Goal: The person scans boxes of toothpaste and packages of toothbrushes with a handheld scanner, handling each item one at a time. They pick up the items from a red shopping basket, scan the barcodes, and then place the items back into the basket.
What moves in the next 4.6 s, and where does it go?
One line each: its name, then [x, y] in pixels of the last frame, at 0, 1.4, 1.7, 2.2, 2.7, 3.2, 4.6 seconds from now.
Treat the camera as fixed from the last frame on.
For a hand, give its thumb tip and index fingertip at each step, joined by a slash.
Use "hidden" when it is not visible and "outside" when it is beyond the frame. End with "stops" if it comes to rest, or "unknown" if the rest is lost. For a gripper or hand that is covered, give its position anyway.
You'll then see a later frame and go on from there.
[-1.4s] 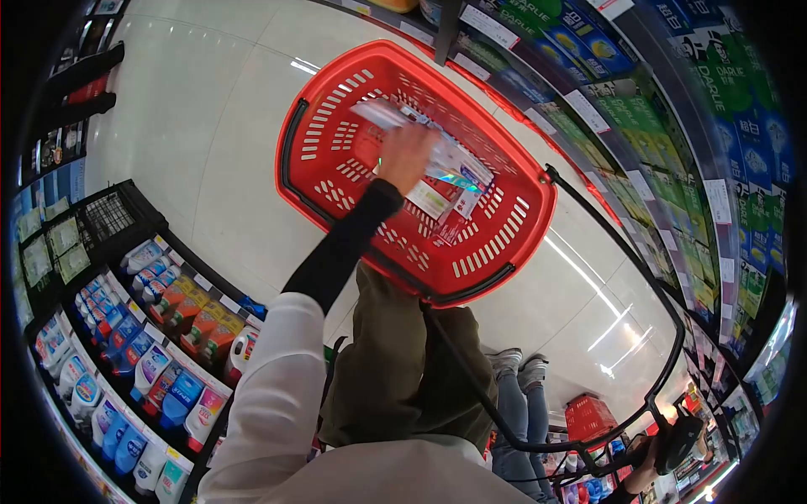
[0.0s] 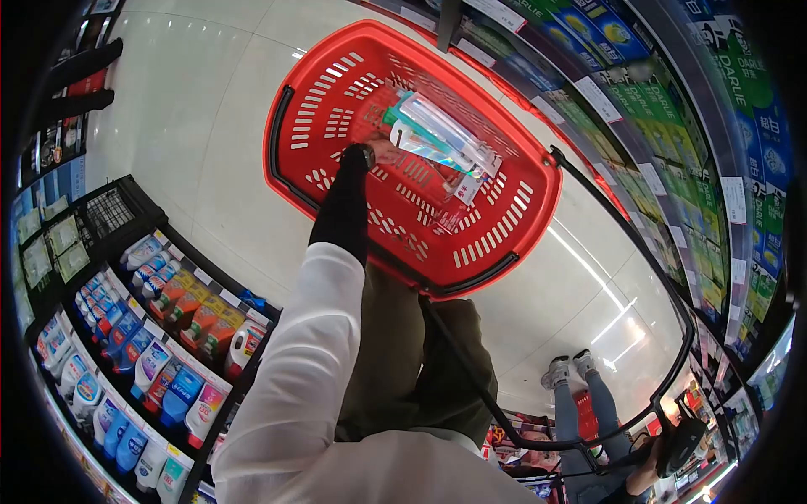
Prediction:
red shopping basket with black pull handle: [411, 159] [411, 159] [411, 159] [411, 159] [411, 159] [441, 208] [535, 250]
black handheld barcode scanner: [680, 445] [678, 442] [681, 462] [670, 501] hidden hidden hidden
white and light green toothbrush pack: hidden [385, 148] [379, 149] hidden hidden hidden [699, 422]
left hand: [400, 152]/[403, 152] [392, 176]/[395, 157] [354, 207]/[367, 185] unknown
right hand: [657, 446]/[655, 442] [655, 441]/[657, 432] [656, 466]/[666, 444] outside/[654, 489] unknown

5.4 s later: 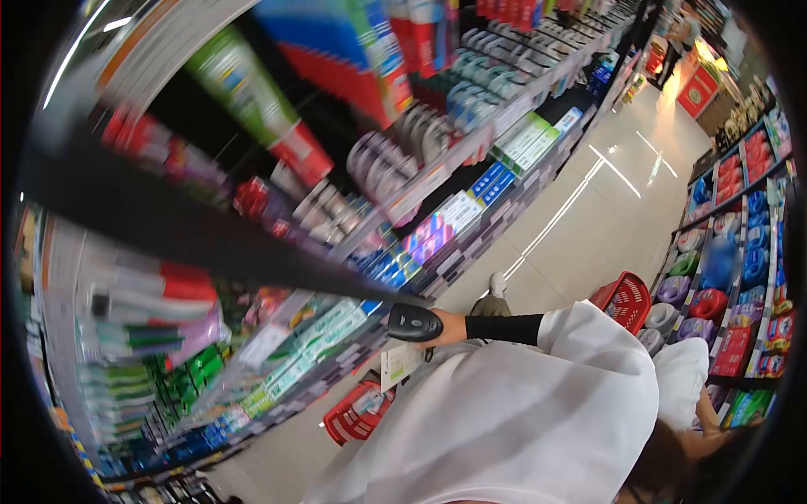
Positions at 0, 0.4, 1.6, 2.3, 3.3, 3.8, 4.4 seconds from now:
red shopping basket with black pull handle: [359, 412] [406, 350] [522, 266] [574, 203] [590, 179] stops
black handheld barcode scanner: [414, 324] [524, 210] [620, 122] [630, 99] [653, 104] [658, 95] [646, 88]
white and light green toothbrush pack: [401, 363] [510, 238] [607, 124] [616, 98] [617, 79] stops
left hand: [363, 347]/[367, 345] [416, 243]/[416, 244] [548, 221]/[541, 222] [597, 187]/[594, 193] [612, 74]/[621, 80] [610, 72]/[623, 81] [618, 83]/[615, 83]
right hand: [418, 350]/[409, 334] [526, 231]/[517, 221] [619, 129]/[616, 128] [628, 108]/[627, 108] [660, 111]/[654, 108] [666, 99]/[659, 94] [652, 95]/[644, 90]

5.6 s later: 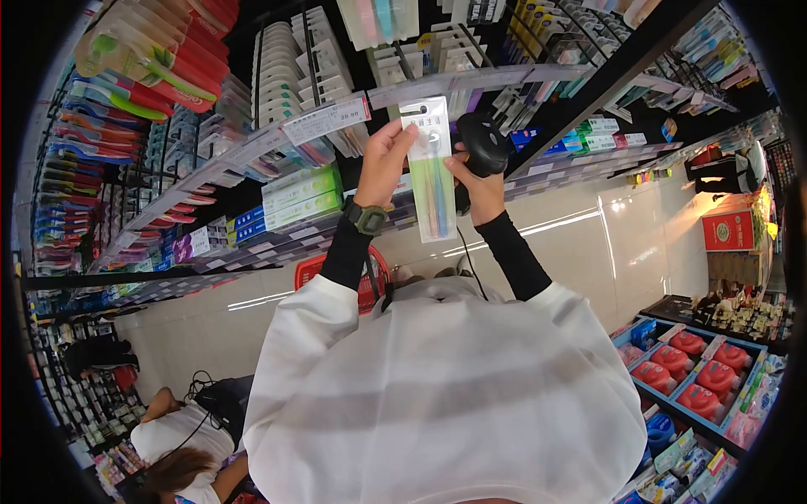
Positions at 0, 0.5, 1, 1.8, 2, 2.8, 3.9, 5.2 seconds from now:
red shopping basket with black pull handle: [340, 282] [340, 282] [340, 282] [340, 282] [340, 282] [340, 282] [337, 275] [426, 286]
black handheld barcode scanner: [482, 145] [489, 142] [478, 162] [491, 121] [479, 119] [474, 121] [479, 203] [608, 296]
white and light green toothbrush pack: [430, 170] [440, 165] [440, 195] [436, 143] [423, 141] [422, 147] [401, 108] hidden
left hand: [414, 127]/[425, 123] [422, 126]/[431, 116] [415, 161]/[428, 155] [415, 106]/[427, 103] [400, 106]/[405, 97] [397, 113]/[400, 107] [381, 257]/[365, 242] [502, 274]/[495, 277]
right hand: [446, 163]/[456, 148] [455, 158]/[466, 143] [453, 183]/[462, 170] [456, 134]/[467, 120] [442, 132]/[454, 119] [438, 136]/[450, 121] [457, 216]/[460, 206] [601, 310]/[599, 307]

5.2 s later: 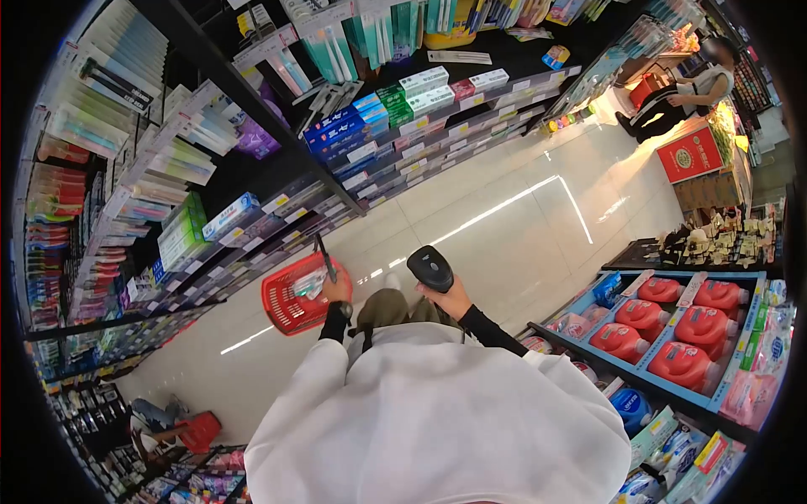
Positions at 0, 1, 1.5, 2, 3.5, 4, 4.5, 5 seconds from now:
red shopping basket with black pull handle: [304, 292] [415, 226] [448, 207] [449, 218] stops
black handheld barcode scanner: [430, 270] [537, 208] [538, 187] [552, 186] [495, 259] [510, 245] [554, 148] [573, 127]
red and white toothpaste box: hidden hidden hidden hidden [468, 209] [480, 205] [518, 165] [520, 140]
left hand: [338, 268]/[337, 272] [500, 170]/[500, 178] [547, 149]/[544, 148] [456, 263]/[449, 261] [480, 217]/[476, 218] [473, 215]/[474, 215] [493, 189]/[496, 186] [494, 168]/[473, 128]
right hand: [419, 288]/[422, 285] [528, 221]/[527, 214] [535, 198]/[540, 189] [551, 195]/[556, 186] [499, 266]/[495, 248] [515, 255]/[516, 240] [547, 153]/[540, 148] [566, 130]/[558, 124]

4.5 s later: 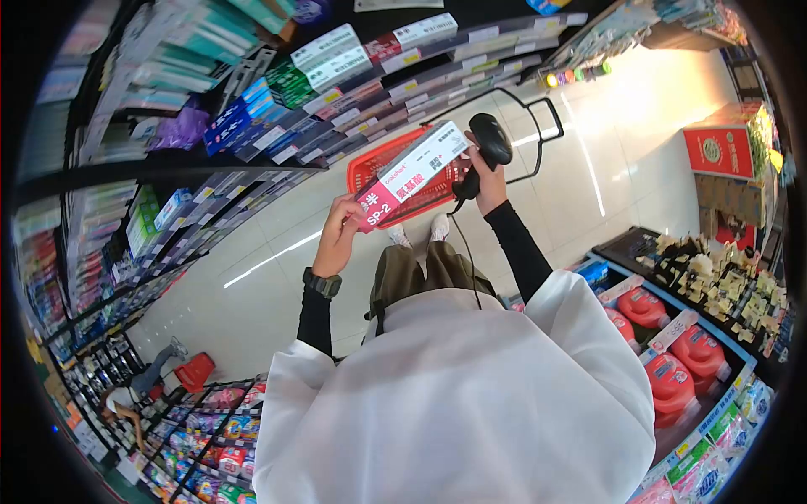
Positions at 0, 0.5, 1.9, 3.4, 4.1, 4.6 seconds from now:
black handheld barcode scanner: [488, 142] [481, 137] [414, 169] [495, 124] [518, 80] [535, 128]
red and white toothpaste box: [411, 175] [382, 156] [355, 184] [405, 151] [447, 139] [416, 18]
left hand: [358, 217]/[365, 212] [297, 233]/[263, 180] [259, 215]/[272, 195] [322, 183]/[321, 157] [434, 154]/[430, 128] [418, 21]/[412, 4]
right hand: [472, 151]/[468, 140] [462, 144]/[457, 128] [389, 197]/[393, 175] [487, 126]/[469, 129] [506, 99]/[499, 78] [525, 137]/[516, 125]

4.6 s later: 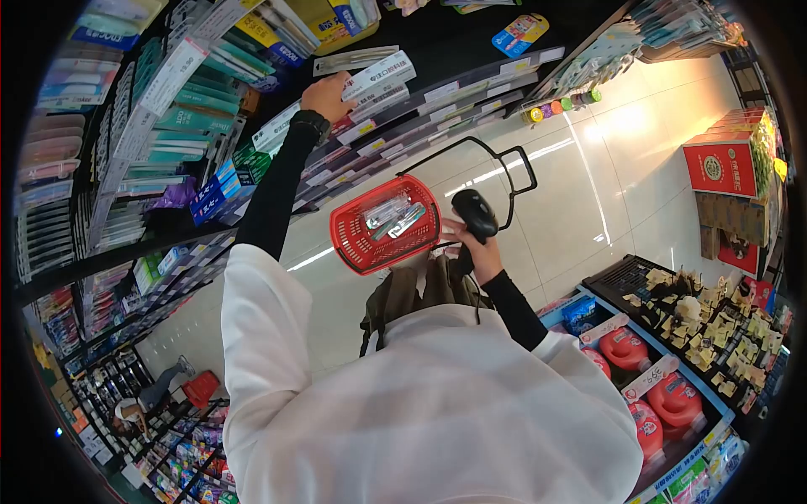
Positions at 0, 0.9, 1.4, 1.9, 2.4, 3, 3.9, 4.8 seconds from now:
black handheld barcode scanner: [474, 215] [470, 220] [460, 220] [436, 240] [385, 294] [395, 287] [401, 279] [401, 279]
red and white toothpaste box: [368, 83] [366, 92] [369, 94] [364, 101] stops
green and white toothpaste box: hidden hidden hidden [384, 217] [384, 217] [384, 217] [387, 211] [356, 235]
left hand: [355, 104]/[349, 83] [352, 110]/[347, 88] [354, 110]/[343, 84] [336, 238]/[336, 232] [362, 295]/[364, 288] [372, 238]/[369, 231] [375, 223]/[371, 216] [352, 252]/[342, 245]
right hand: [459, 230]/[456, 211] [455, 235]/[449, 224] [445, 237]/[441, 221] [424, 257]/[427, 254] [382, 306]/[389, 307] [394, 296]/[394, 291] [398, 288]/[399, 280] [395, 288]/[397, 288]

